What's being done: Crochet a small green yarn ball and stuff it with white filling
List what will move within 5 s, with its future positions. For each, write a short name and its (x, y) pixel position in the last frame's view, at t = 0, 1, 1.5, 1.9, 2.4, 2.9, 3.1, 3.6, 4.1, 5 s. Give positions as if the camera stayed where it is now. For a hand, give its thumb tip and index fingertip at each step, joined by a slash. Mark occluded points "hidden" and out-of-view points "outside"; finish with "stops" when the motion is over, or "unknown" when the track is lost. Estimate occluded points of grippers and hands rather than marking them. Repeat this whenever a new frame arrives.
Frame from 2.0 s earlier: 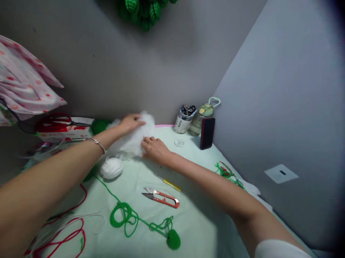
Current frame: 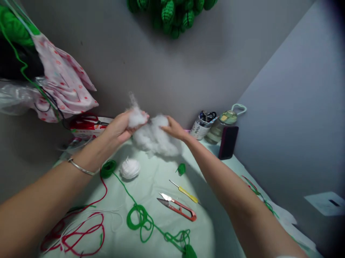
small green crocheted ball: (189, 252) (189, 252) (189, 252) (189, 252) (189, 252) outside (179, 243) outside (176, 256) (176, 247)
small tuft of white filling: (136, 117) (156, 152) (170, 191) (175, 251) outside outside outside outside outside outside
right hand: (160, 127)/(161, 117) (155, 147)/(156, 151) (172, 173)/(160, 175) unknown

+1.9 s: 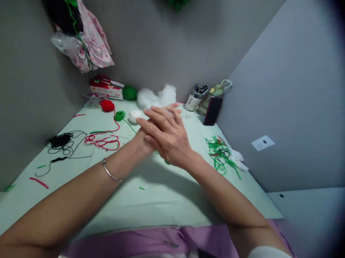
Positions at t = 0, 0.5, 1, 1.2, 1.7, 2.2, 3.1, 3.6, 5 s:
small green crocheted ball: (169, 160) (169, 160) (160, 162) (164, 144) (160, 149) (161, 148) (162, 144) (157, 144) (158, 151)
small tuft of white filling: (159, 118) (158, 143) (143, 158) (150, 151) (149, 150) (149, 153) (139, 149) (148, 161) (151, 166)
left hand: (180, 119)/(185, 109) (162, 121)/(160, 133) (161, 137)/(163, 137) (167, 147)/(162, 142) (165, 154)/(162, 150) (163, 148)/(162, 146) (145, 139)/(143, 141) (160, 149)/(154, 149) (158, 156)/(153, 159)

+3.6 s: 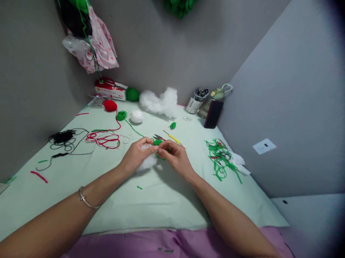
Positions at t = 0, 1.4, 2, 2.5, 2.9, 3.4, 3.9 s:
small green crocheted ball: (157, 143) (158, 150) (158, 150) (157, 173) (185, 128) (199, 97) (162, 149)
small tuft of white filling: (147, 158) (150, 163) (151, 160) (131, 139) (125, 182) (163, 152) hidden
left hand: (160, 147)/(154, 147) (157, 154)/(153, 156) (156, 157)/(152, 159) (137, 118)/(138, 129) (134, 187)/(132, 172) (184, 148)/(181, 152) unknown
right hand: (158, 150)/(159, 151) (160, 152)/(159, 155) (160, 152)/(160, 159) (157, 171)/(157, 174) (184, 127)/(187, 133) (198, 98)/(202, 106) (158, 147)/(162, 152)

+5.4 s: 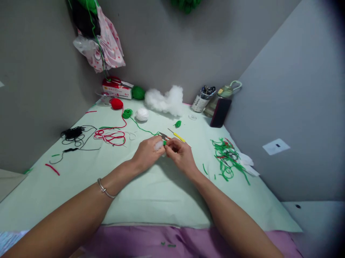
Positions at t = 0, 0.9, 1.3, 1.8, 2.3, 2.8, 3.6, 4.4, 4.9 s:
small green crocheted ball: (165, 144) (168, 148) (173, 138) hidden hidden hidden (170, 143) (165, 139) (164, 141)
small tuft of white filling: (159, 145) (165, 146) (161, 142) (166, 148) (162, 148) (162, 148) (165, 158) (165, 157) (171, 156)
left hand: (164, 148)/(159, 149) (167, 140)/(177, 139) (165, 140)/(163, 134) (168, 145)/(165, 141) (164, 145)/(163, 143) (162, 145)/(162, 139) (172, 149)/(168, 144) (167, 143)/(161, 139) (173, 146)/(169, 143)
right hand: (166, 145)/(167, 148) (169, 147)/(173, 150) (175, 139)/(176, 141) (170, 144)/(167, 144) (168, 146)/(170, 150) (164, 144)/(172, 152) (167, 153)/(172, 154) (164, 143)/(172, 150) (168, 140)/(176, 149)

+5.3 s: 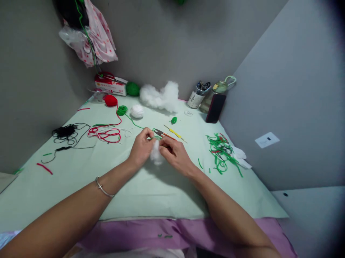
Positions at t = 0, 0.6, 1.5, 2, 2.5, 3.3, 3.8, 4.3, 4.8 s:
small green crocheted ball: (158, 138) (162, 137) (168, 134) (162, 139) stops
small tuft of white filling: (156, 153) (167, 148) (164, 144) (160, 151) (165, 148) (165, 148) (162, 147) (158, 151) (161, 148)
left hand: (160, 141)/(153, 139) (169, 141)/(162, 141) (161, 136)/(163, 137) (161, 143)/(155, 140) (166, 141)/(159, 140) (165, 140)/(159, 139) (164, 138)/(158, 140) (161, 140)/(157, 135) (164, 140)/(161, 135)
right hand: (162, 146)/(163, 151) (167, 138)/(173, 144) (165, 140)/(173, 144) (163, 146)/(167, 149) (166, 141)/(172, 145) (165, 140)/(169, 144) (165, 141)/(171, 145) (160, 146)/(165, 148) (165, 141)/(169, 146)

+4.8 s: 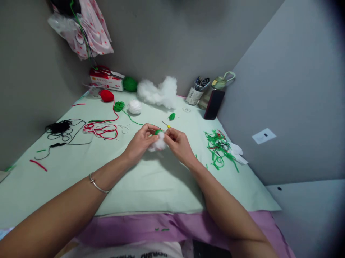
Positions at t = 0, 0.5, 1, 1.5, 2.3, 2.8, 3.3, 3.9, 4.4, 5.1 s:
small tuft of white filling: (158, 144) (159, 145) (153, 144) (155, 143) (154, 144) (156, 145) (153, 139) (157, 145) (157, 149) (156, 148)
right hand: (162, 137)/(167, 142) (160, 136)/(169, 141) (158, 142)/(164, 142) (157, 140)/(160, 145) (157, 141)/(160, 146) (161, 138)/(165, 143) (165, 132)/(170, 138) (161, 138)/(165, 142) (157, 139)/(165, 147) (160, 139)/(165, 146)

